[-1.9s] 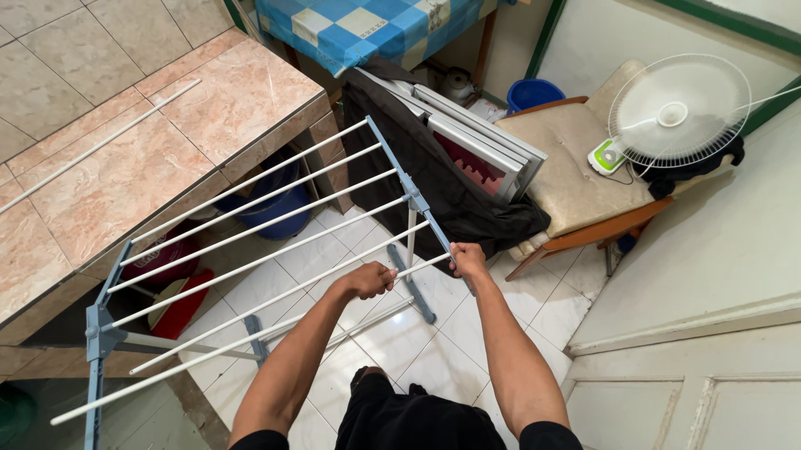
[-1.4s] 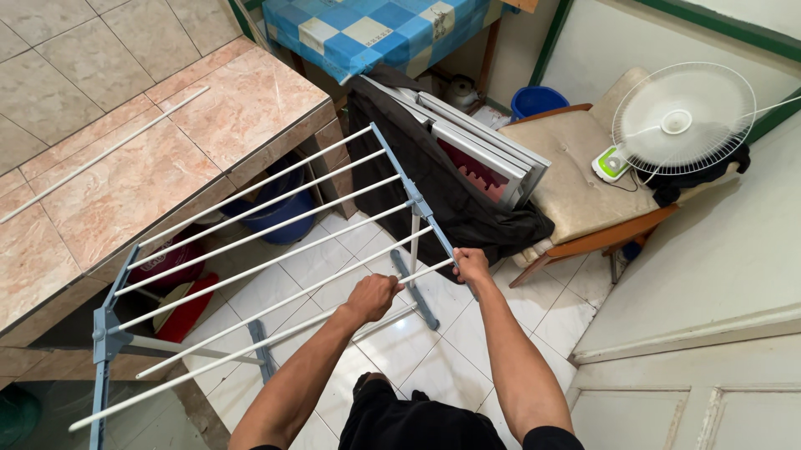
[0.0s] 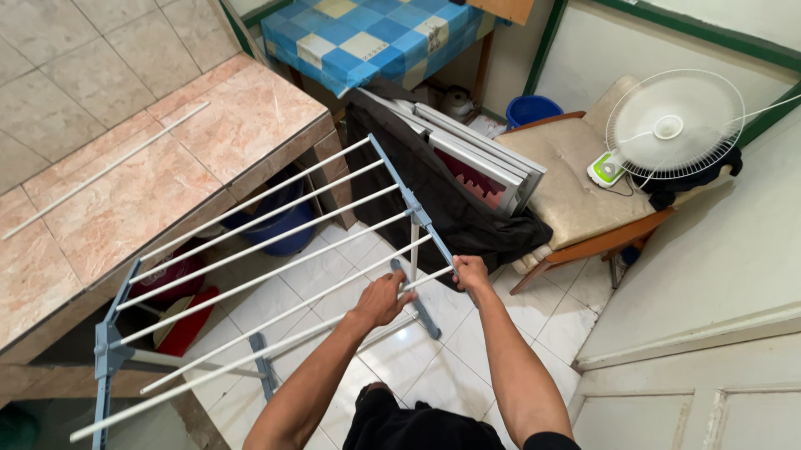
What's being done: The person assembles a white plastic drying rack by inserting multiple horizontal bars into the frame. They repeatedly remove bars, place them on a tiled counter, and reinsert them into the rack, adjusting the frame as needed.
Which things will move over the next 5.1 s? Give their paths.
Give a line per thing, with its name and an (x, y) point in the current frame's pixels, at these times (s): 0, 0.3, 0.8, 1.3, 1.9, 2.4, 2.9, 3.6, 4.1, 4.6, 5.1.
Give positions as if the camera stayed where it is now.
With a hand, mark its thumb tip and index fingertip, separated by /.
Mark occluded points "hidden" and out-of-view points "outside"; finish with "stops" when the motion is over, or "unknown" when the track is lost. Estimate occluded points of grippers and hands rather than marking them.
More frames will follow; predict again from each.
white plastic bar: (269, 350) (267, 347) (268, 345) (264, 342) (266, 343) (259, 340) (258, 338) (267, 345) (259, 334) (253, 335) (259, 343)
left hand: (411, 294)/(399, 285) (407, 286)/(396, 292) (411, 284)/(402, 287) (416, 289)/(404, 281) (417, 283)/(407, 286) (416, 280)/(412, 281) (418, 282)/(412, 282) (423, 283)/(416, 278) (428, 277)/(418, 278) (427, 276)/(420, 278) (428, 277)/(424, 277)

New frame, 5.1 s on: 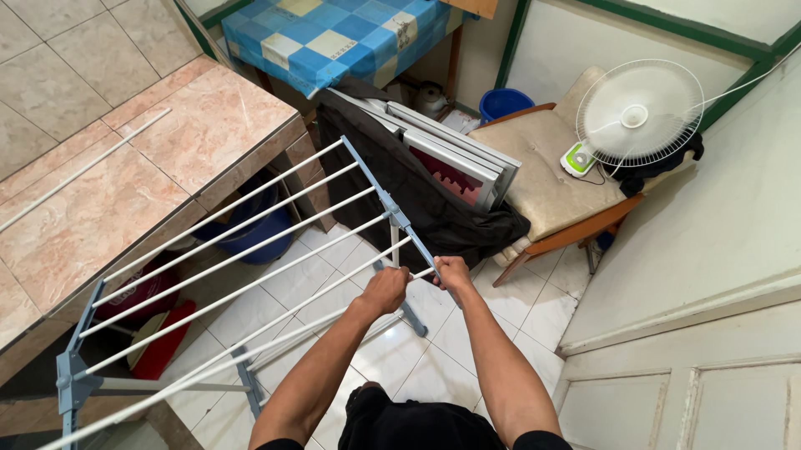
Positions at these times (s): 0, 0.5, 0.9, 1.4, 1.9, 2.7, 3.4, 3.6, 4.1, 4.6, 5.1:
white plastic bar: (238, 360) (243, 362) (237, 359) (249, 365) (242, 360) (270, 352) (254, 342) (260, 347) (260, 356) (262, 345) (268, 340)

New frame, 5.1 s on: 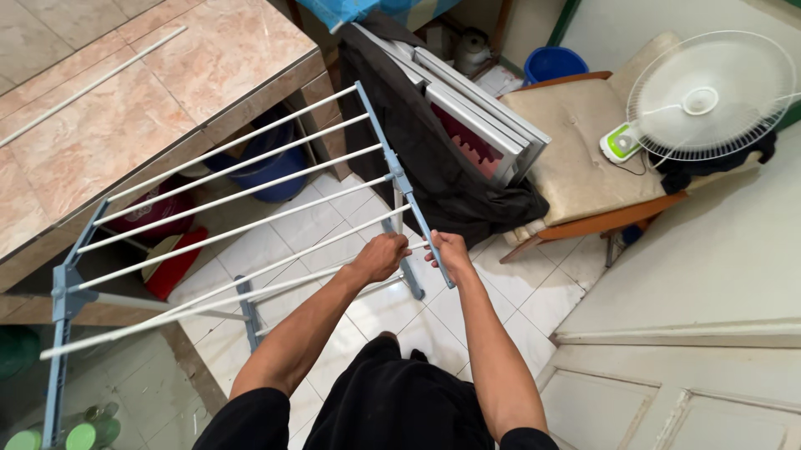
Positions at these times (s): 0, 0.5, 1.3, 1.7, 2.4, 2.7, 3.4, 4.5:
white plastic bar: (247, 296) (248, 301) (232, 301) (232, 305) (242, 294) (244, 299) (231, 289) (208, 294)

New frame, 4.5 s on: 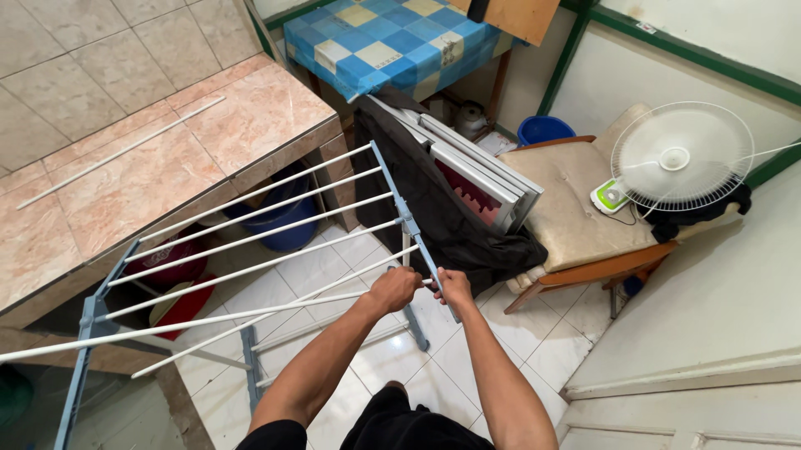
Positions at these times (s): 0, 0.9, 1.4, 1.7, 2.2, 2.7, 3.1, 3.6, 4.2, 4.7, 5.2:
white and blue drying rack: (257, 267) (269, 254) stops
white plastic bar: (228, 318) (201, 355) (279, 345) (195, 393) (163, 385) (57, 374) outside outside (7, 266) (41, 216) (82, 169)
left hand: (416, 286)/(417, 287) (400, 303)/(401, 288) (182, 389)/(178, 390) outside outside outside outside outside outside outside (30, 187)/(34, 186)
right hand: (439, 268)/(432, 279) (418, 279)/(410, 282) (475, 253)/(478, 246) (341, 300)/(334, 291) (166, 373)/(171, 355) (140, 312)/(153, 305) (58, 297)/(70, 292) (1, 326)/(13, 317) (30, 268)/(38, 268) (66, 215)/(84, 211) (92, 170)/(120, 167)

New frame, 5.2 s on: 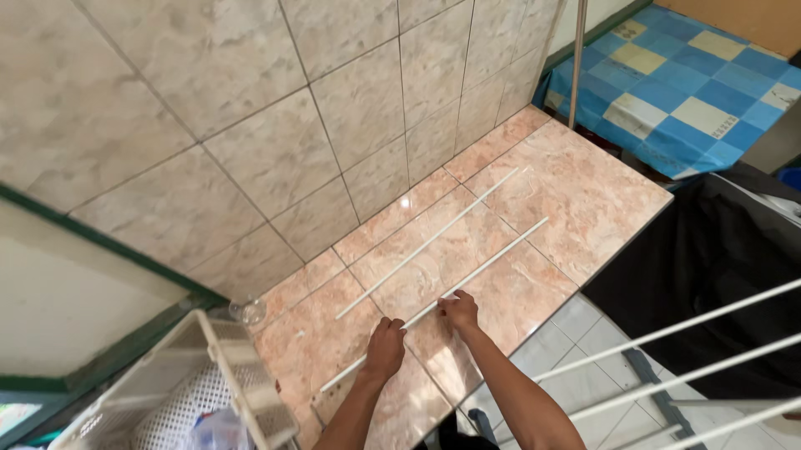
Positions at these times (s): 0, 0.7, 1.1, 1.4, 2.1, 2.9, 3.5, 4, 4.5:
white plastic bar: (438, 302) (436, 246) (419, 228) (412, 222) (397, 212) (401, 210) (403, 213) stops
white plastic bar: (429, 241) (429, 241) (417, 222) (410, 215) (395, 206) stops
left hand: (403, 332)/(402, 328) (398, 267)/(397, 260) (385, 252)/(387, 248) (378, 243)/(379, 234) (365, 233)/(367, 225) (366, 238)/(369, 231) stops
right hand: (440, 300)/(454, 291) (452, 226)/(470, 226) (434, 205)/(459, 198) (428, 201)/(453, 195) (418, 192)/(439, 181) (417, 218)/(430, 197) stops

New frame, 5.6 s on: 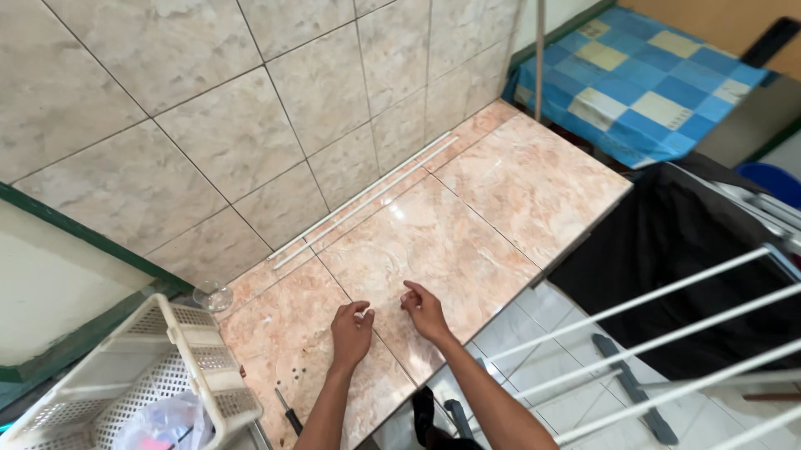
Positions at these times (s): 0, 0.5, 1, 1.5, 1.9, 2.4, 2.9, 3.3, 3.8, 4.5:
white and blue drying rack: (670, 381) (670, 381) (670, 381) (670, 381) (670, 381) (670, 381) (670, 381) (677, 420) (671, 426) (684, 437)
white plastic bar: (738, 437) (738, 437) (738, 437) (738, 437) (738, 437) (738, 437) outside outside outside outside
left hand: (371, 312)/(368, 304) (400, 397)/(399, 390) outside outside outside outside outside/(775, 439) outside outside outside
right hand: (404, 298)/(404, 282) (452, 387)/(447, 375) outside outside outside outside outside outside outside outside

